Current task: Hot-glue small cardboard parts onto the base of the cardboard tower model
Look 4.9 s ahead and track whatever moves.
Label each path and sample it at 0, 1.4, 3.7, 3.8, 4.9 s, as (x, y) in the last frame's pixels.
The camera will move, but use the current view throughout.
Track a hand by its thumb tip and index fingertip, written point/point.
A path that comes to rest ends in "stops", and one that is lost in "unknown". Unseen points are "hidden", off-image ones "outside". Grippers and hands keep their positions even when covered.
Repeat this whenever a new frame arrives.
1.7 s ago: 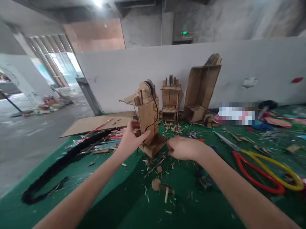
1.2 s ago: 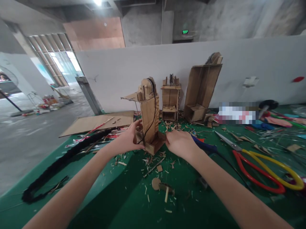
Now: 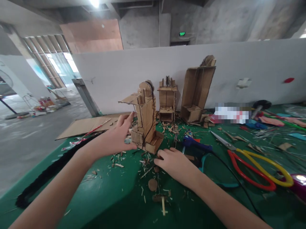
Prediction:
cardboard tower model with pulley and black string: (146, 119) (147, 119) (155, 117) stops
left hand: (138, 145)/(135, 113) (132, 159)/(130, 165) (141, 149)/(139, 154) (142, 148)/(141, 153) (148, 147)/(147, 151)
right hand: (163, 163)/(157, 163) (162, 135)/(162, 137) (153, 146)/(154, 150) (153, 146)/(154, 151) (155, 148)/(151, 143)

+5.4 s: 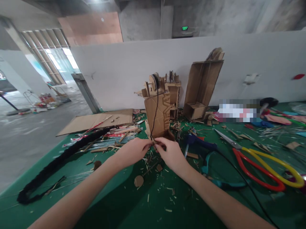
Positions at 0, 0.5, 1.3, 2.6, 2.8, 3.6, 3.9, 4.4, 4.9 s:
left hand: (150, 144)/(150, 150) (149, 145)/(149, 151) (149, 146)/(151, 150) (149, 144)/(151, 148) (149, 144)/(151, 148) (150, 148)/(149, 145) (150, 146)/(154, 140) (150, 146)/(151, 141) (150, 146)/(152, 143)
right hand: (157, 145)/(153, 141) (157, 145)/(152, 140) (157, 146)/(151, 140) (157, 145)/(151, 140) (156, 146)/(151, 141) (156, 144)/(153, 145) (155, 144)/(151, 142) (159, 143)/(154, 144) (150, 160)/(151, 158)

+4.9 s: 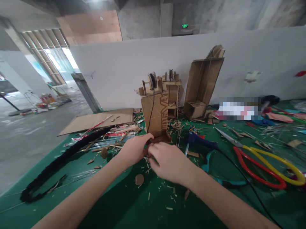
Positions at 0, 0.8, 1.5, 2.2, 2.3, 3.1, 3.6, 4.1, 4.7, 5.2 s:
left hand: (150, 145)/(153, 142) (147, 145)/(151, 134) (148, 142)/(152, 140) (148, 143)/(154, 143) (148, 143)/(154, 142) (149, 145)/(157, 143) (154, 142)/(153, 144) stops
right hand: (150, 159)/(151, 157) (162, 152)/(160, 157) (157, 144)/(154, 143) (159, 145)/(155, 143) (159, 145)/(155, 143) (160, 145)/(155, 143) (159, 143)/(156, 143) (157, 147)/(154, 144) (154, 145)/(149, 149) (153, 144)/(149, 148)

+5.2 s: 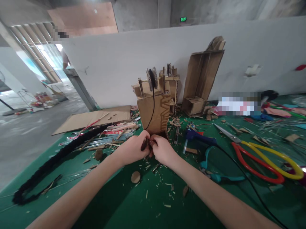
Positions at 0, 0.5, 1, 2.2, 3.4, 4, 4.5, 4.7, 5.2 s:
left hand: (146, 148)/(149, 141) (146, 148)/(149, 141) (144, 142)/(150, 136) (146, 143)/(147, 146) stops
right hand: (152, 141)/(147, 146) (151, 142)/(149, 144) (155, 142)/(151, 144) (158, 144)/(153, 146) (159, 145)/(158, 146) (156, 144)/(157, 146) (155, 143)/(152, 146) stops

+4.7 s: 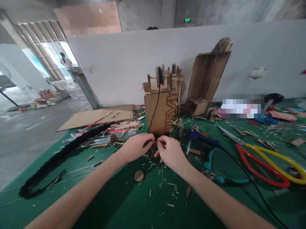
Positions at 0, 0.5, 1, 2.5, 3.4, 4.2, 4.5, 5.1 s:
left hand: (151, 142)/(153, 144) (151, 142)/(152, 144) (151, 141)/(150, 142) (145, 133)/(149, 132) (103, 150)/(106, 149) (88, 164)/(88, 169) (95, 158)/(94, 160) unknown
right hand: (158, 143)/(155, 145) (158, 141)/(155, 145) (162, 146)/(159, 144) (166, 141)/(166, 140) (159, 162)/(153, 156) (159, 165)/(150, 155) stops

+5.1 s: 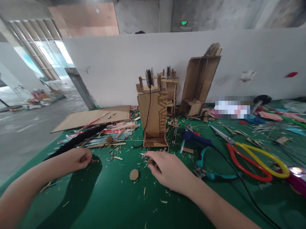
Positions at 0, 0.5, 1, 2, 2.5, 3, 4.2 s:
small cardboard piece: hidden (153, 150) (161, 140) (157, 141) (155, 143) (156, 143) (155, 148)
right hand: (153, 166)/(144, 156) (154, 150)/(150, 150) (164, 138)/(161, 139) (161, 140)/(158, 140) (159, 144)/(156, 143) (158, 144)/(155, 144) (159, 152)/(154, 150)

